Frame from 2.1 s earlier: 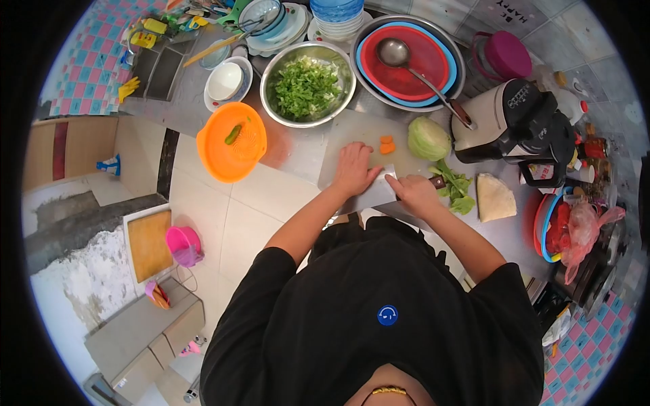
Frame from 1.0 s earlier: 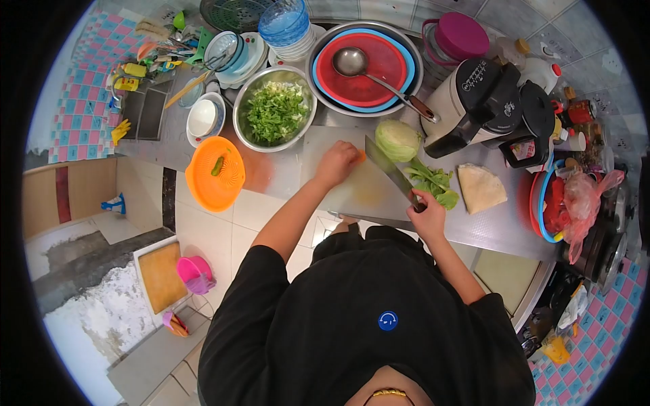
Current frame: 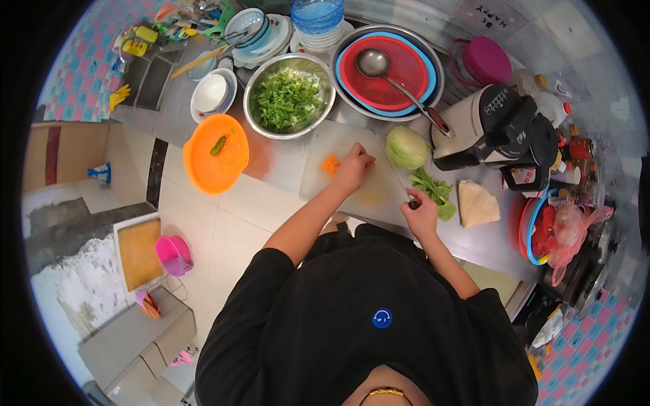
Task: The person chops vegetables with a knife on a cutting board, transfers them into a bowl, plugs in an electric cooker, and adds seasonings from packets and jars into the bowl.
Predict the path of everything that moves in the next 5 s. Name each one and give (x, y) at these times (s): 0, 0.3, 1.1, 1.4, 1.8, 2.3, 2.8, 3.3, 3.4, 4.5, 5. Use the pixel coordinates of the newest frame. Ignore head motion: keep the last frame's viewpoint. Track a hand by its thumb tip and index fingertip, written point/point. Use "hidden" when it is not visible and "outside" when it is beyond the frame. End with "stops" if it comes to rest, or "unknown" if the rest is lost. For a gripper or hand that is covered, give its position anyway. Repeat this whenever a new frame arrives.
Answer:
cleaver with dark wooden handle: (396, 175) (345, 171) (348, 169) (347, 175) (336, 175) (329, 173) stops
pile of chopped carrot: (330, 164) (329, 171) (347, 153) stops
stack of carrot slices: (370, 163) (315, 193) (328, 171) (326, 172) (325, 175) (327, 171) stops
left hand: (369, 167)/(372, 160) (323, 194)/(319, 184) (331, 179)/(330, 172) (330, 180)/(329, 174) (328, 180)/(329, 174) (329, 183)/(330, 175) (327, 183)/(328, 176) stops
right hand: (403, 203)/(407, 191) (371, 205)/(374, 201) (371, 198)/(374, 194) (371, 202)/(371, 195) (365, 198)/(365, 190) (359, 194)/(359, 189) (360, 191)/(356, 184) (363, 195)/(359, 189) (361, 193)/(357, 187) (360, 196)/(357, 192) (359, 196)/(361, 193)

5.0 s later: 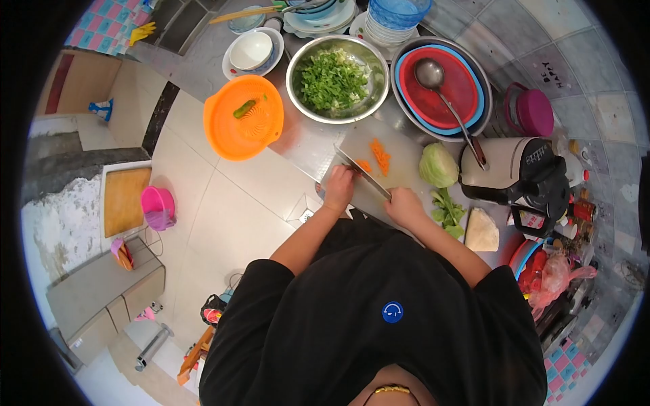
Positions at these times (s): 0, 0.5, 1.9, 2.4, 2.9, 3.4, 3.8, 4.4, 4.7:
cleaver with dark wooden handle: (364, 173) (362, 171) (356, 158) (357, 163) (360, 163) (359, 164) (356, 166) (393, 201) (401, 198)
stack of carrot slices: (363, 166) (364, 167) hidden hidden (355, 171) (361, 169) (365, 167) (375, 179) hidden
left hand: (352, 177)/(356, 172) (353, 177)/(355, 173) (352, 178)/(354, 173) (352, 178)/(354, 174) (353, 179)/(353, 176) (352, 179)/(355, 175) (353, 179)/(355, 175) (377, 181)/(374, 163) (390, 167)/(386, 145)
right hand: (387, 201)/(388, 198) (384, 200)/(387, 198) (372, 190)/(375, 189) (376, 194)/(382, 194) (381, 195)/(384, 193) (375, 196)/(377, 194) (374, 197)/(376, 195) (414, 213)/(412, 198) (421, 210)/(420, 201)

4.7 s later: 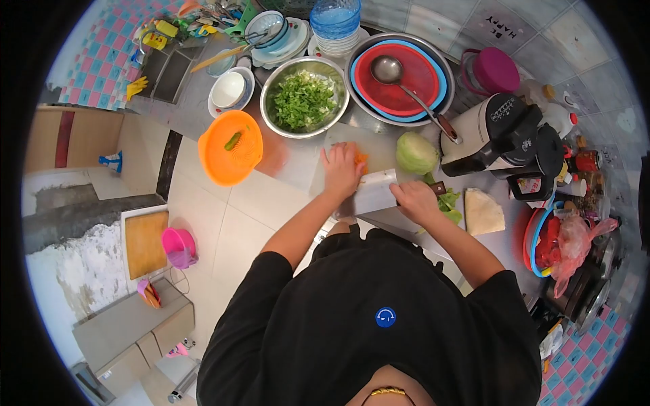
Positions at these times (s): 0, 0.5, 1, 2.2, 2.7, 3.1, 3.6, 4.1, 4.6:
cleaver with dark wooden handle: (378, 191) (377, 198) (375, 196) (354, 166) (316, 90) (315, 84) (326, 72) (341, 120) (351, 147)
pile of chopped carrot: (361, 159) (360, 165) (356, 164) (346, 162) (311, 86) hidden hidden hidden (270, 95)
left hand: (364, 164)/(354, 144) (359, 163)/(356, 158) (349, 148)/(349, 143) (345, 158)/(333, 140) (314, 77)/(300, 57) (292, 78)/(289, 76) (279, 77)/(274, 66) (273, 77)/(271, 82) (282, 121)/(269, 106)
right hand: (401, 198)/(396, 189) (407, 206)/(402, 193) (405, 209)/(406, 200) (355, 192)/(358, 202) (328, 98)/(324, 121) (332, 91)/(331, 114) (341, 90)/(340, 111) (358, 146)/(362, 163) (362, 177)/(370, 180)

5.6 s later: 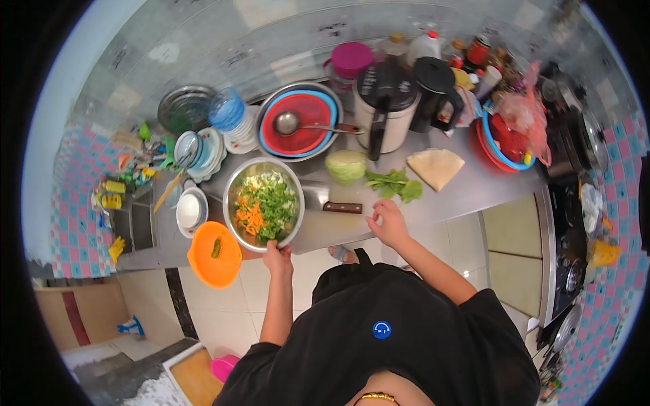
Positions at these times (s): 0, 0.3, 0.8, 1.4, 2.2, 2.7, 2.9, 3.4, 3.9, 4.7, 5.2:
steel bowl of chopped vegetables: (264, 204) (355, 204) (484, 221) (496, 243) (547, 321) (582, 285) (583, 276) stops
folded flatbread: (436, 167) (436, 167) (436, 167) (441, 161) (558, 276) (577, 275) (580, 272) (587, 291) (573, 352) (562, 362) (563, 362)
pile of chopped carrot: (249, 216) (334, 200) (483, 201) (500, 221) (555, 308) (584, 275) (584, 267) (582, 260) stops
left hand: (273, 239)/(277, 238) (340, 247)/(339, 247) (464, 213)/(454, 222) (444, 175)/(447, 167) (577, 272)/(577, 271) (593, 269)/(591, 267) (595, 264)/(592, 262) (601, 283)/(600, 284) (588, 347)/(586, 348) (575, 358)/(573, 357) (575, 361)/(573, 359)
right hand: (371, 220)/(376, 219) (445, 236)/(450, 222) (502, 254)/(500, 247) (502, 276)/(500, 272) (537, 344)/(536, 342) (577, 302)/(575, 303) (580, 292)/(577, 294) (584, 298)/(577, 298) (541, 390)/(540, 390) (545, 378)/(545, 377) (541, 373)/(542, 372)

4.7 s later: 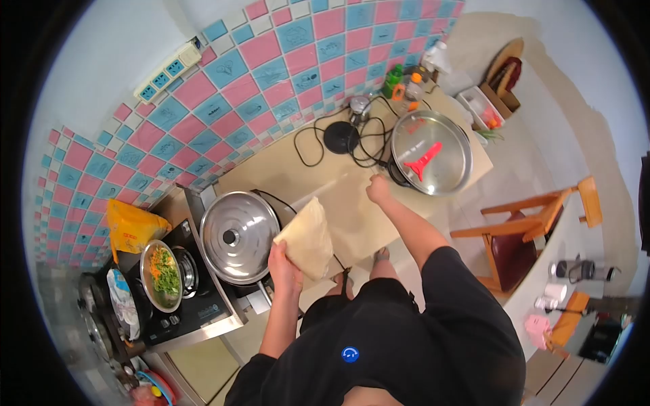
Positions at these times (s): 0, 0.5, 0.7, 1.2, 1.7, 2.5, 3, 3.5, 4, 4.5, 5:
folded flatbread: (307, 240) (317, 217) (310, 207) (215, 216) (181, 214) (200, 214) (318, 203) (368, 178) (345, 193) (302, 217) (261, 254)
black power plug with cord: (378, 181) (369, 177) (353, 202) (233, 132) (172, 75) (176, 68) stops
glass lid with red handle: (431, 152) (431, 152) (431, 152) (431, 152) (431, 152) (431, 152) (431, 152) (431, 152) (430, 154) (378, 158) (339, 177)
left hand: (281, 242)/(286, 233) (290, 235)/(292, 227) (281, 227)/(284, 218) (205, 239)/(206, 226) (183, 233)/(183, 219) (197, 231)/(197, 217) (284, 218)/(287, 208) (329, 192)/(332, 184) (309, 210)/(312, 200) (270, 237)/(273, 224) (243, 271)/(246, 259)
right hand: (370, 187)/(370, 181) (365, 182)/(365, 172) (348, 207)/(346, 195) (227, 145)/(235, 131) (164, 86)/(176, 83) (175, 78)/(189, 88) (399, 190)/(402, 179) (404, 186)/(408, 173) (429, 155)/(430, 148) (373, 207)/(375, 196) (326, 214)/(324, 209)

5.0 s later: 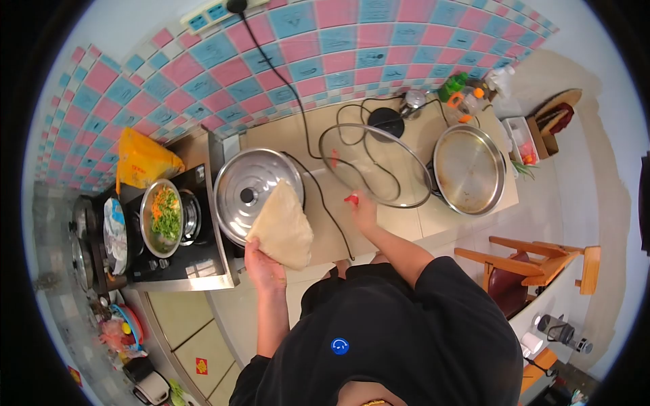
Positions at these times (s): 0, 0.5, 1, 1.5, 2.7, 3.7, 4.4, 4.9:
steel bowl of chopped vegetables: (161, 218) (161, 218) (161, 218) (161, 218) (161, 218) (156, 290) (172, 370) (169, 369)
folded flatbread: (281, 227) (276, 234) (316, 235) (415, 236) (340, 354) hidden hidden hidden
glass lid with red handle: (375, 165) (369, 156) (363, 160) (363, 160) (363, 160) (363, 160) hidden hidden
pile of chopped carrot: (159, 203) (159, 203) (159, 203) (159, 203) (159, 203) (154, 281) (180, 374) (177, 374)
left hand: (255, 239)/(260, 226) (252, 243)/(256, 231) (286, 237)/(294, 226) (370, 241)/(371, 240) (214, 366)/(216, 364) (152, 330)/(156, 324) (184, 382)/(185, 382) (179, 379)/(183, 379)
right hand: (353, 199)/(353, 194) (343, 176)/(344, 169) (346, 215)/(343, 211) (423, 236)/(422, 224) (214, 333)/(207, 327) (163, 297)/(162, 292) (151, 361)/(152, 358) (134, 359)/(132, 354)

